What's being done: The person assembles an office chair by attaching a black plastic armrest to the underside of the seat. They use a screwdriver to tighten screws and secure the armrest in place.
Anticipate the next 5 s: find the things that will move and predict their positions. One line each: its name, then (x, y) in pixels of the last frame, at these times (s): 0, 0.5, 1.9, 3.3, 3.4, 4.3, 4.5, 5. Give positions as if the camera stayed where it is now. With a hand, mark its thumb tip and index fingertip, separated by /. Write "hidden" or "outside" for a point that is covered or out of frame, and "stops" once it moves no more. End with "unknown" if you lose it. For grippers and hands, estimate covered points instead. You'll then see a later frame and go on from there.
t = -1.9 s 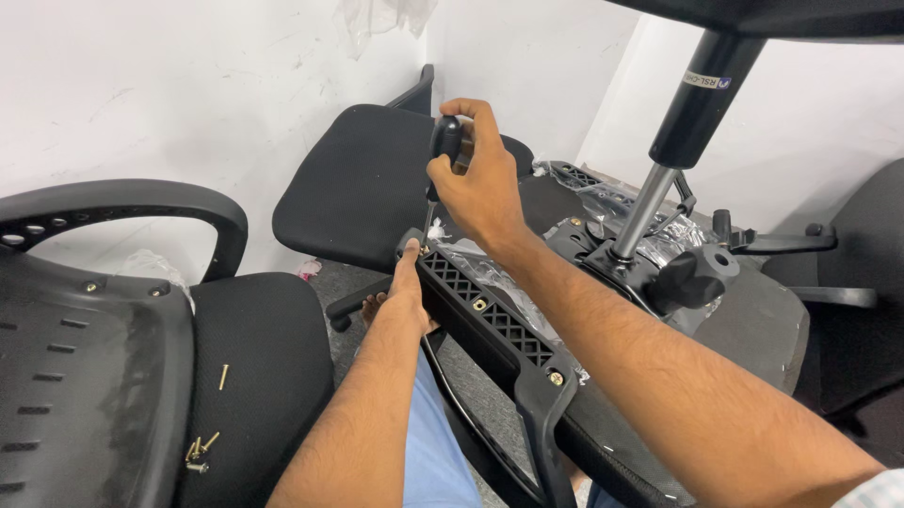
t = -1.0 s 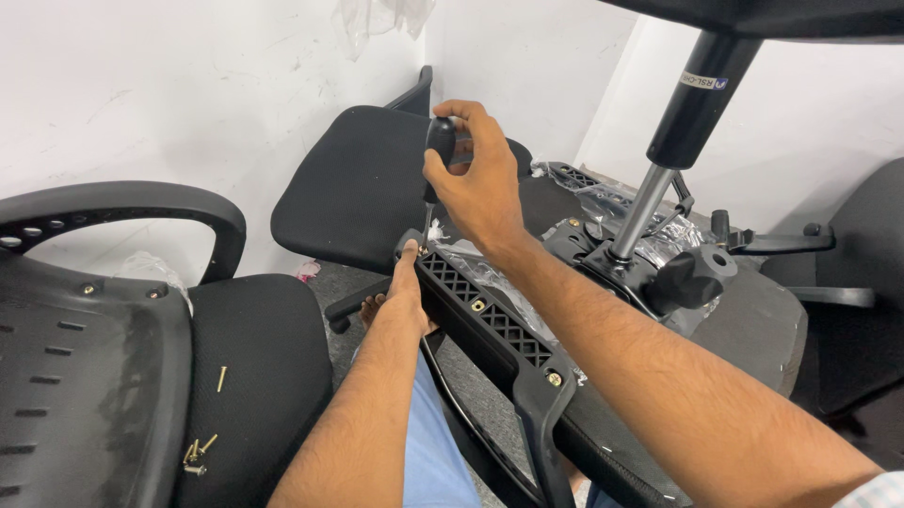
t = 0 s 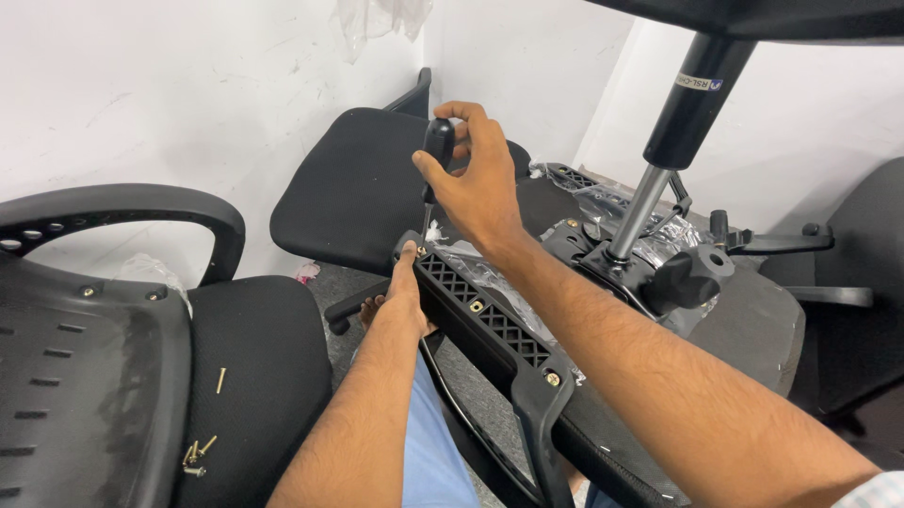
black-handled screwdriver: (432, 178) (431, 176) (427, 180) (433, 178) (431, 178) (424, 180) (424, 182) (462, 165)
right hand: (421, 159)/(441, 115) (435, 158)/(432, 112) (414, 160)/(428, 119) (435, 156)/(432, 113) (432, 156)/(431, 116) (426, 161)/(421, 118) (414, 156)/(417, 120) (452, 150)/(445, 113)

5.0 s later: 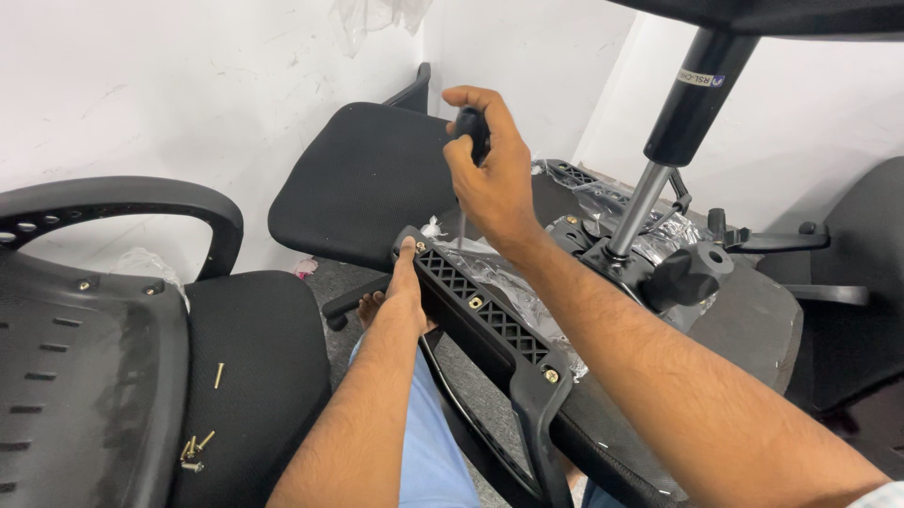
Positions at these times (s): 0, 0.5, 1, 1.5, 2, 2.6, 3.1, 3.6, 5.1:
black-handled screwdriver: (468, 162) (521, 261) hidden hidden hidden hidden hidden hidden hidden
black plastic armrest with lattice base: (479, 329) (480, 329) (479, 336) (479, 336) (481, 337) (476, 354) stops
left hand: (407, 239)/(427, 275) (408, 245)/(390, 247) (421, 249)/(421, 245) (423, 247)/(418, 249) (428, 255)/(428, 244) (433, 242)/(412, 251) (423, 249)/(424, 242) (425, 253)/(426, 239) (424, 247)/(418, 247)
right hand: (457, 147)/(451, 109) (460, 194)/(464, 194) (447, 329)/(454, 269) (452, 323)/(453, 274) (453, 324)/(454, 276) (455, 351)/(449, 277) (465, 336)/(453, 279) stops

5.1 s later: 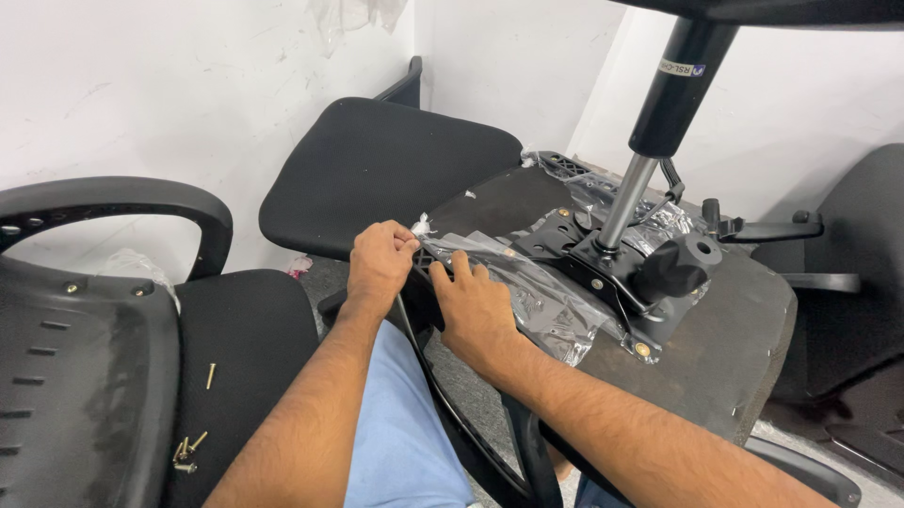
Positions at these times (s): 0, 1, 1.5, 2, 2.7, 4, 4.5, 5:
black-handled screwdriver: hidden (515, 365) (506, 356) (508, 358) (530, 369) (604, 366) (620, 336) (598, 346)
black plastic armrest with lattice base: (472, 353) (467, 338) (459, 335) (460, 336) (453, 337) (442, 346) (436, 353) (428, 352)
office chair seat with gas lift and base: (610, 294) (610, 294) (610, 294) (610, 294) (610, 294) (590, 309) (592, 301) (578, 299)
brass screw: (417, 243) (398, 282) (303, 328) (205, 376) (201, 410) stops
left hand: (416, 241)/(411, 242) (396, 266)/(397, 261) (262, 363)/(256, 356) (214, 399)/(210, 403) (403, 318)/(400, 309) (427, 310)/(417, 308) (417, 310)/(422, 304) (411, 311)/(413, 304)
right hand: (456, 329)/(442, 271) (429, 313)/(439, 263) (426, 317)/(433, 264) (427, 316)/(432, 266) (444, 334)/(474, 300) (587, 260)/(632, 228) (600, 233)/(650, 203) (539, 284)/(619, 237)

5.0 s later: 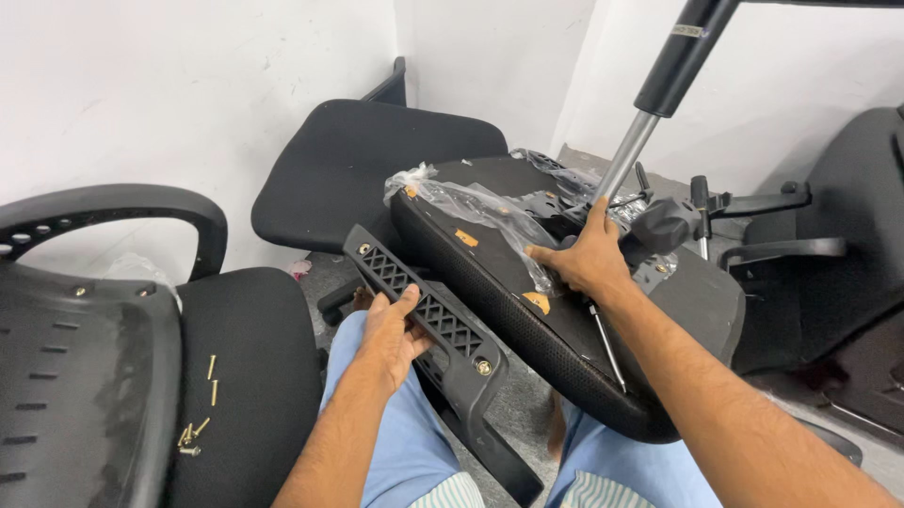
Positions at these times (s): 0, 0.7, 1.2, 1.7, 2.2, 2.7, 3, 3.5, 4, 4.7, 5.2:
black-handled screwdriver: (593, 312) (567, 352) (571, 350) (568, 361) (602, 368) (601, 366) (607, 363) (605, 367) (600, 366) stops
black plastic armrest with lattice base: (429, 325) (431, 288) (448, 298) (446, 281) (448, 276) (447, 275) (447, 278) (446, 280) (439, 280) (436, 285) (432, 285)
brass screw: (483, 367) (483, 367) (483, 367) (483, 367) (483, 367) (483, 367) (483, 367) (483, 367) (516, 302) (501, 302) (300, 329)
left hand: (411, 284)/(413, 280) (416, 247)/(415, 250) (455, 259)/(437, 268) (447, 238)/(427, 247) (444, 232)/(427, 242) (443, 233)/(423, 242) (445, 237)/(422, 241) (455, 260)/(418, 255) (499, 310)/(491, 293) (489, 288)/(483, 286) (295, 325)/(293, 316)
right hand: (534, 254)/(610, 207) (501, 290)/(550, 223) (517, 277)/(545, 216) (530, 282)/(513, 287) (507, 289)/(536, 325) (501, 292)/(526, 323) (502, 295)/(515, 320) (499, 298)/(522, 323) (500, 297)/(520, 322) (500, 293)/(525, 318) (502, 297)/(510, 318)

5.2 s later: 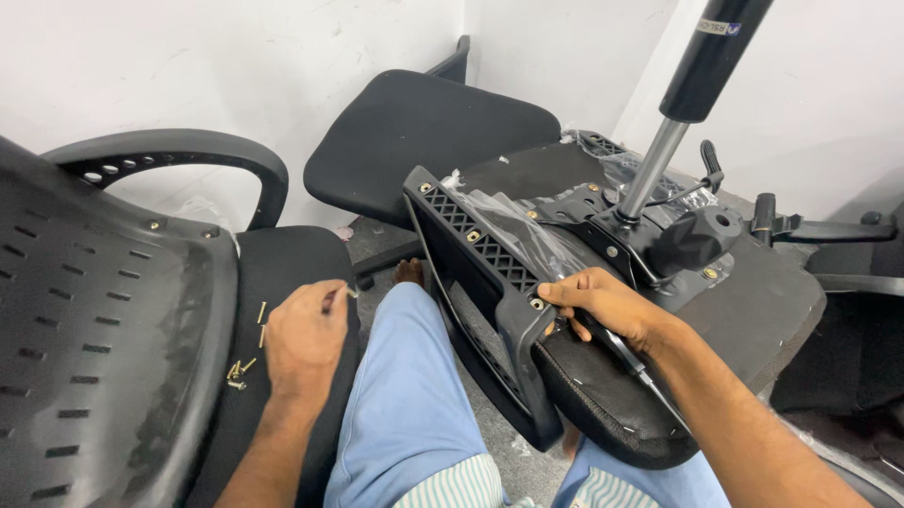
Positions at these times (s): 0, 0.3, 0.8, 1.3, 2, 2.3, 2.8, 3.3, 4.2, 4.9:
black plastic armrest with lattice base: (475, 271) (476, 273) (475, 277) (475, 274) (477, 281) (461, 290) (451, 307) (461, 325) (463, 347) (469, 365)
brass screw: (350, 292) (264, 351) (251, 356) stops
left hand: (342, 290)/(340, 282) (261, 344)/(254, 344) (245, 348)/(239, 345) (368, 278)/(363, 274) (510, 251)/(447, 262) (491, 263)/(446, 267) (463, 277)/(434, 288) (447, 282)/(468, 287) (444, 303)/(472, 311) (460, 316)/(475, 325)
right hand: (543, 292)/(548, 315) (543, 294)/(549, 317) (541, 297)/(553, 321) (541, 296)/(556, 322) (557, 275)/(549, 306) stops

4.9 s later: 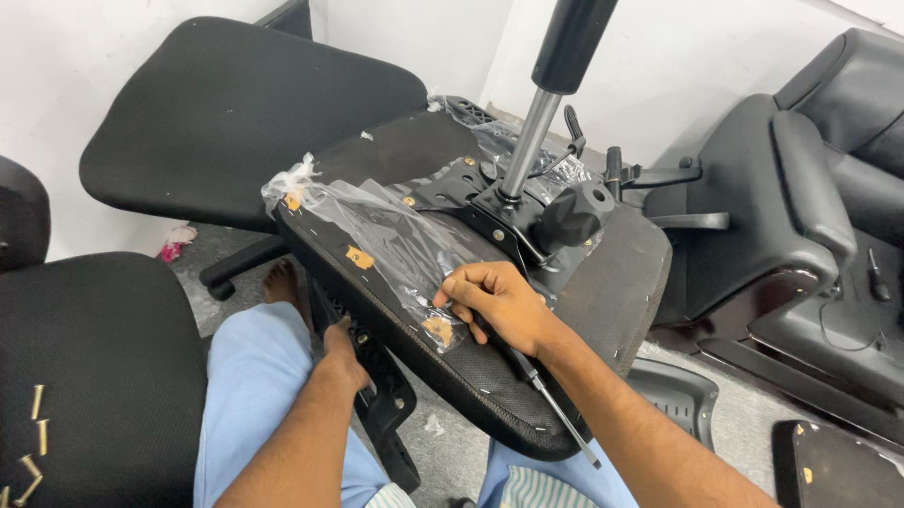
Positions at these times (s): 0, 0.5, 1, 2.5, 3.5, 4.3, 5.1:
black-handled screwdriver: (531, 375) (529, 369) (532, 368) (561, 376) (712, 325) (687, 370) (677, 470)
black plastic armrest with lattice base: (367, 367) (344, 363) (359, 366) (387, 404) (387, 404) hidden hidden
office chair seat with gas lift and base: (487, 251) (487, 251) (487, 251) (506, 270) (490, 268) (485, 280) (458, 314)
left hand: (349, 317)/(368, 323) (334, 341)/(342, 361) (352, 386)/(346, 367) (386, 263)/(363, 262) (368, 263)/(361, 271) (328, 245)/(329, 256) (261, 221)/(229, 200)
right hand: (447, 282)/(438, 307) (445, 277)/(437, 302) (448, 275)/(439, 301) (458, 299)/(449, 302) (631, 253)/(652, 279) (628, 281)/(647, 306) (594, 355)/(618, 389)

